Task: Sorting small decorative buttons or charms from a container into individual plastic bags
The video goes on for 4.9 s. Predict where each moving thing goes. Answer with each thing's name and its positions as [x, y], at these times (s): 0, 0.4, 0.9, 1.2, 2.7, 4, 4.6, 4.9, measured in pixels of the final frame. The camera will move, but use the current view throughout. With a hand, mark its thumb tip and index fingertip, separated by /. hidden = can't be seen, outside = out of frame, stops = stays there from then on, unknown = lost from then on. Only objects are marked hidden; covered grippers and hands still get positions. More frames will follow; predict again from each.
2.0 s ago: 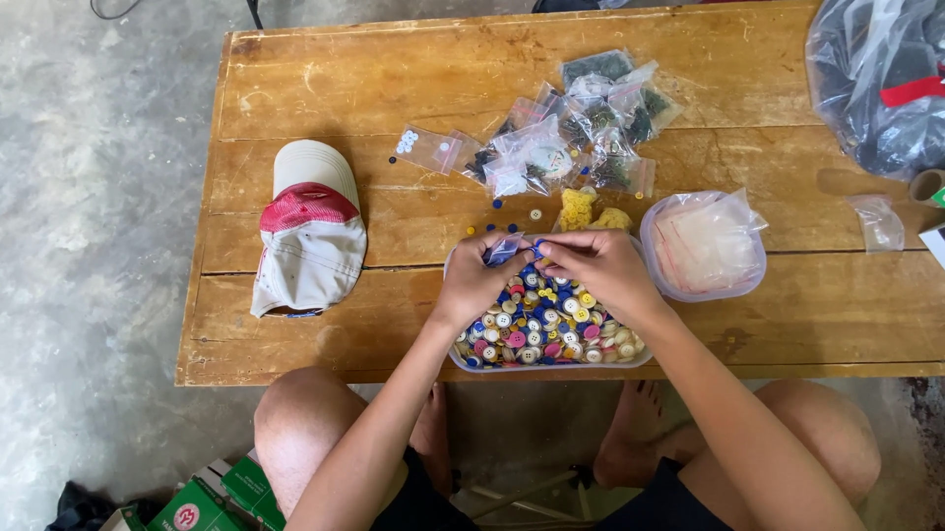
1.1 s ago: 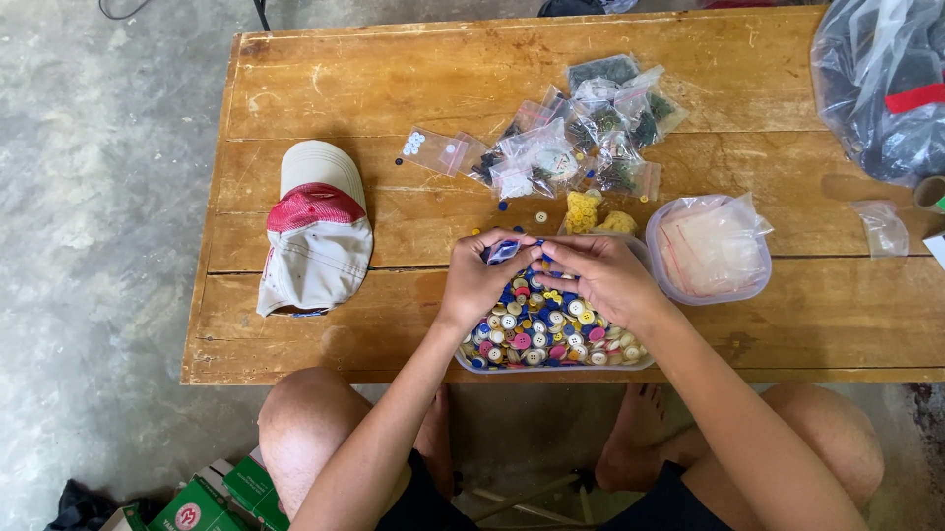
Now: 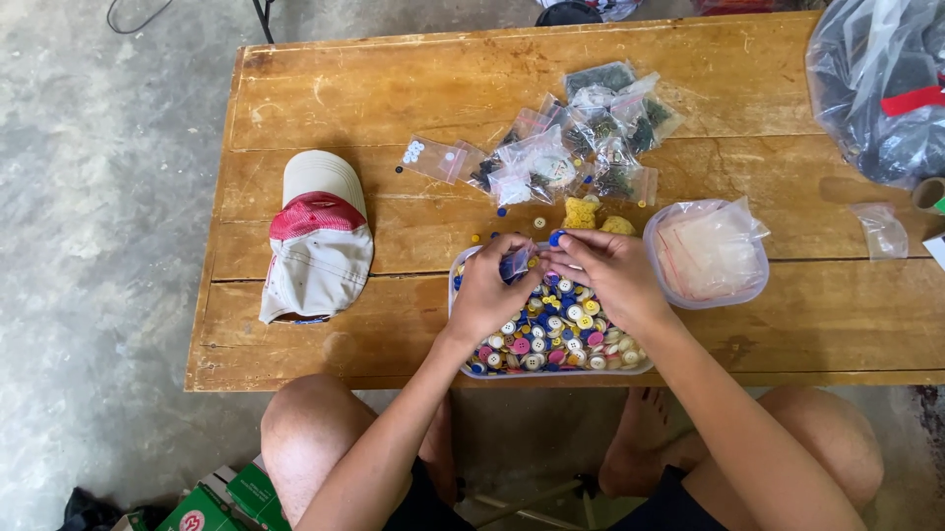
small clear zip bag of blue buttons: [514, 264] [527, 274] [547, 277] [551, 287] [517, 239] [525, 234] [541, 255] [541, 265]
blue button: [557, 237] [557, 256] [562, 266] hidden hidden hidden hidden hidden
left hand: [544, 266]/[538, 250] [565, 290]/[548, 269] [578, 297]/[558, 274] [602, 303]/[579, 271] [520, 213]/[510, 203] [536, 223]/[542, 215] [564, 261]/[561, 232] [568, 275]/[562, 239]
right hand: [559, 241]/[554, 232] [562, 265]/[555, 254] [578, 270]/[550, 258] [605, 274]/[565, 255] [568, 318]/[558, 309] [550, 333]/[533, 311] [558, 312]/[548, 303] [585, 278]/[575, 261]

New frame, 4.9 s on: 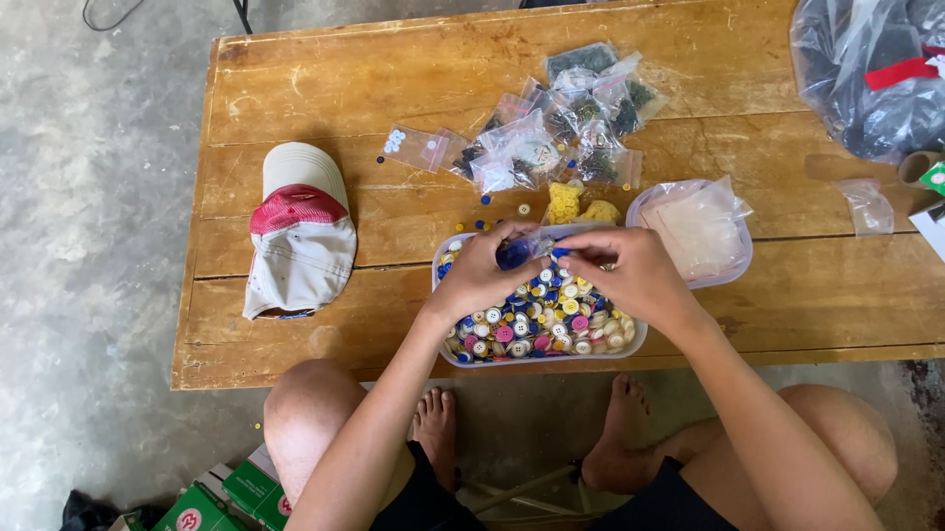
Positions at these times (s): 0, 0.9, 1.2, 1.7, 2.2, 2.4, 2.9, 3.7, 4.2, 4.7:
small clear zip bag of blue buttons: [520, 251] [538, 260] [538, 260] [537, 254] [539, 255] [525, 239] [475, 207] [444, 211] [448, 213] [464, 217]
small yellow button: hidden hidden hidden hidden [570, 243] [587, 229] hidden hidden hidden hidden
left hand: [546, 259]/[541, 224] [564, 278]/[560, 235] [564, 280]/[560, 237] [563, 275]/[556, 231] [563, 276]/[556, 233] [557, 251]/[546, 218] [502, 196]/[501, 205] [461, 207]/[454, 199] [464, 211]/[459, 204] [480, 214]/[476, 208]
right hand: [565, 262]/[554, 245] [566, 259]/[559, 235] [571, 256]/[562, 244] [576, 242]/[568, 225] [576, 243]/[568, 227] [586, 230]/[584, 215] [541, 289]/[533, 282] [482, 279]/[482, 271] [502, 262]/[500, 256] [499, 269]/[502, 264]

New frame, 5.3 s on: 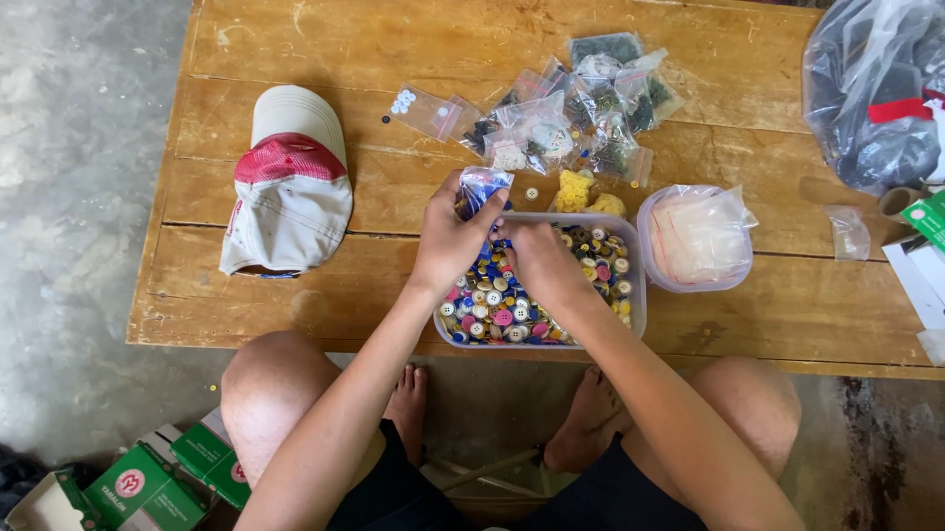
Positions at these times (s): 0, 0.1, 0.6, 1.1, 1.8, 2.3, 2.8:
small clear zip bag of blue buttons: [483, 190] [484, 190] [483, 185] [477, 181] [472, 174] [471, 175] [527, 217]
left hand: [499, 194]/[496, 184] [498, 194]/[495, 185] [499, 188]/[494, 180] [494, 180]/[488, 176] [492, 171]/[486, 168] [489, 174]/[484, 166] [540, 228]/[537, 207]
right hand: [503, 250]/[502, 244] [503, 249]/[501, 239] [505, 240]/[498, 234] [481, 259]/[483, 253] [464, 258]/[469, 259] [467, 261]/[466, 259] [568, 218]/[569, 208]

